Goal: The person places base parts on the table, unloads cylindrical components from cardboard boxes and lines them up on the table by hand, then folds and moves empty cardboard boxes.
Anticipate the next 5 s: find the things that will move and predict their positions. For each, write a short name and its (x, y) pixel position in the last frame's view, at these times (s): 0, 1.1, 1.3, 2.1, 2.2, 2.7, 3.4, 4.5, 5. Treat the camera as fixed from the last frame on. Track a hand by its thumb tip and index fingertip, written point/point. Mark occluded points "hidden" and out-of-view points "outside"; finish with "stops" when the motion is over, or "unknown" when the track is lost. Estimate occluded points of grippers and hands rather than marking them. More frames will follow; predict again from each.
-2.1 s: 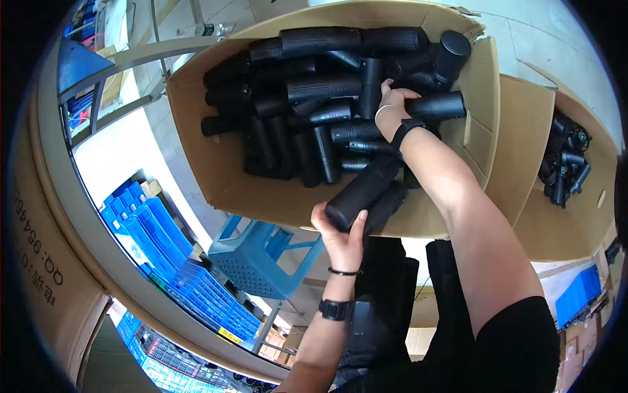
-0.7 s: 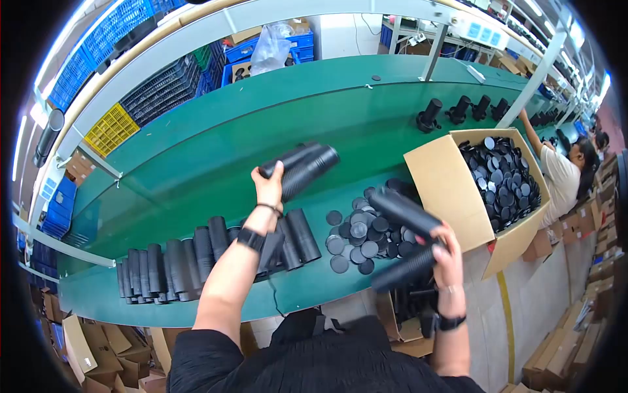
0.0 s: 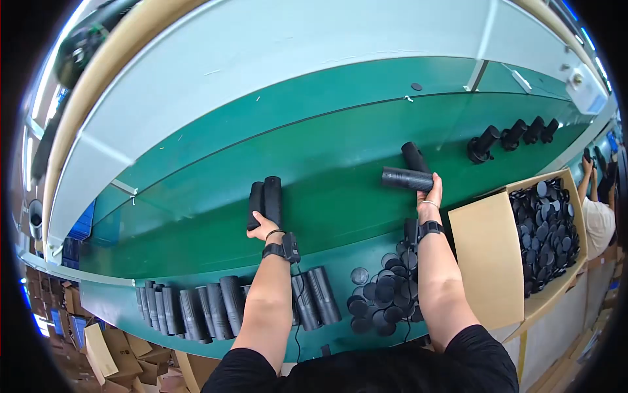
pair of black cylinders: (266, 202) (337, 200) stops
black cylinder: (407, 179) (416, 164) stops
black cylinder: (416, 160) (398, 215) stops
bunch of black perforated cylinders: hidden hidden (230, 368) (230, 368) (230, 368) (230, 368) (231, 335) (247, 364) (245, 361)
left hand: (255, 210)/(246, 229) (291, 305)/(292, 294) (267, 370)/(270, 360) outside outside (207, 364)/(210, 364) (227, 339)/(230, 339) (237, 375)/(242, 382) (233, 373)/(239, 370)
right hand: (436, 173)/(434, 174) (353, 218)/(335, 214) (341, 265)/(320, 255) outside (194, 385)/(192, 380) (209, 340)/(211, 337) (226, 333)/(224, 325) (230, 363)/(236, 359) (230, 358)/(234, 359)

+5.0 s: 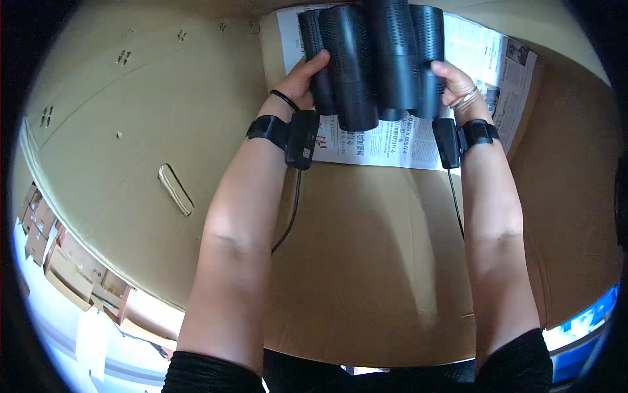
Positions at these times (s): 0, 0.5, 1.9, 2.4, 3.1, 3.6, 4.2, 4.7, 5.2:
bunch of black perforated cylinders: (373, 63) (411, 78) outside outside outside outside outside outside hidden
left hand: (328, 54)/(336, 52) (375, 74)/(386, 70) outside outside outside outside outside outside outside
right hand: (429, 64)/(408, 60) (456, 107)/(430, 80) outside outside outside outside outside outside outside

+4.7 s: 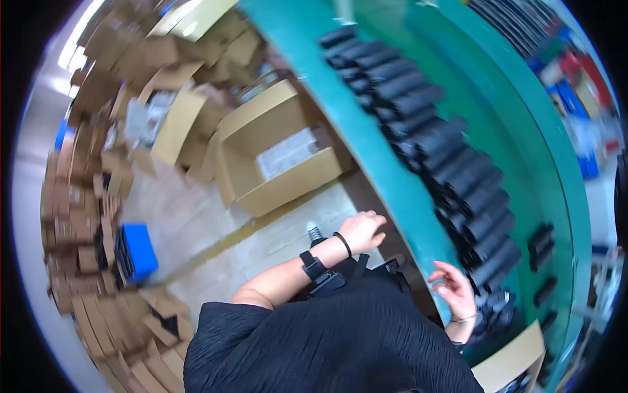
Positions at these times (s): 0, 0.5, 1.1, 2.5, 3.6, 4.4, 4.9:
newspaper sheet: (289, 154) (289, 154) (289, 154) (287, 163) (251, 141) (101, 138) (154, 124)
large open cardboard box: (278, 149) (278, 149) (278, 149) (264, 161) (215, 181) (170, 279) (147, 276)
left hand: (378, 235)/(379, 222) (238, 208)/(236, 200) (261, 200)/(257, 195) (259, 200)/(260, 195) (234, 211)/(237, 212) (203, 284)/(205, 283) (180, 274)/(183, 279)
right hand: (435, 287)/(435, 263) (272, 183)/(271, 175) (298, 148)/(303, 144) (303, 163)/(301, 158) (282, 134)/(276, 129) (118, 133)/(110, 128) (167, 130)/(164, 132)

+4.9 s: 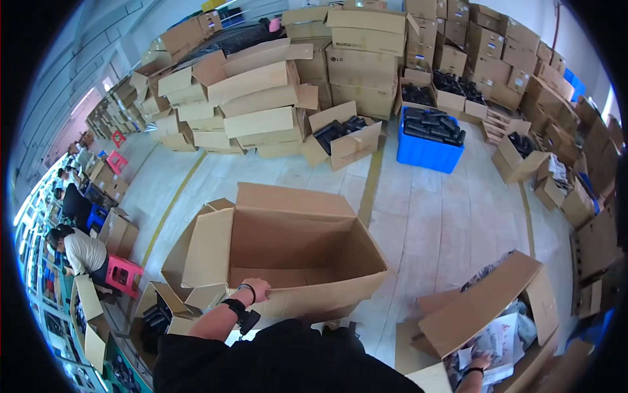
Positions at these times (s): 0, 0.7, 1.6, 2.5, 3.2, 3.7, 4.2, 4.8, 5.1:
large open cardboard box: (292, 253) (311, 202) (267, 90) (235, 30) (232, 54) (233, 52) (225, 59) (234, 54) (250, 54)
cardboard box with long taped flaps: (257, 79) (257, 79) (257, 79) (257, 79) (257, 79) (257, 79) (257, 79) (230, 80) (238, 80)
left hand: (267, 301)/(267, 292) (290, 232)/(290, 228) (215, 104)/(217, 97) (178, 144)/(173, 143) (287, 261)/(285, 270) (270, 233)/(269, 240) (223, 156)/(224, 159) (221, 82)/(222, 84) (226, 84)/(228, 84)
right hand: (478, 348)/(482, 340) (502, 279)/(513, 269) (333, 77)/(324, 59) (258, 13)/(250, 6) (244, 30)/(233, 23) (247, 23)/(234, 16) (242, 37)/(231, 31) (239, 24)/(234, 17) (264, 40)/(260, 32)

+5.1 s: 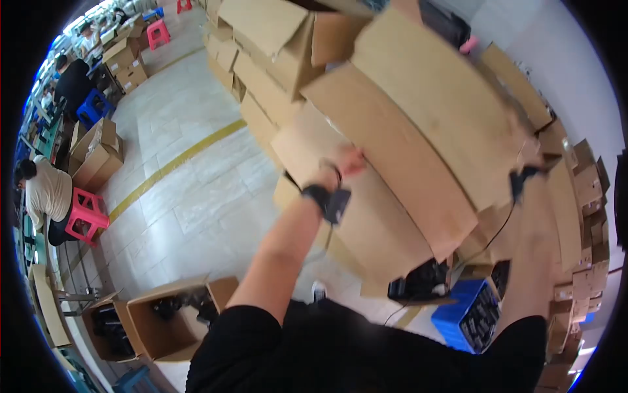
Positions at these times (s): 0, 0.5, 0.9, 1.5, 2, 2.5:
large open cardboard box: (446, 103) (442, 107) (427, 116) hidden hidden hidden
cardboard box with long taped flaps: (392, 172) (382, 171) (378, 171) hidden hidden hidden
left hand: (360, 142)/(362, 144) (354, 190)/(352, 175) (276, 300)/(272, 298) outside outside outside
right hand: (503, 138)/(510, 109) (480, 152)/(483, 138) (351, 281)/(336, 278) (278, 348)/(263, 344) (219, 371)/(211, 367) (194, 356)/(189, 350)

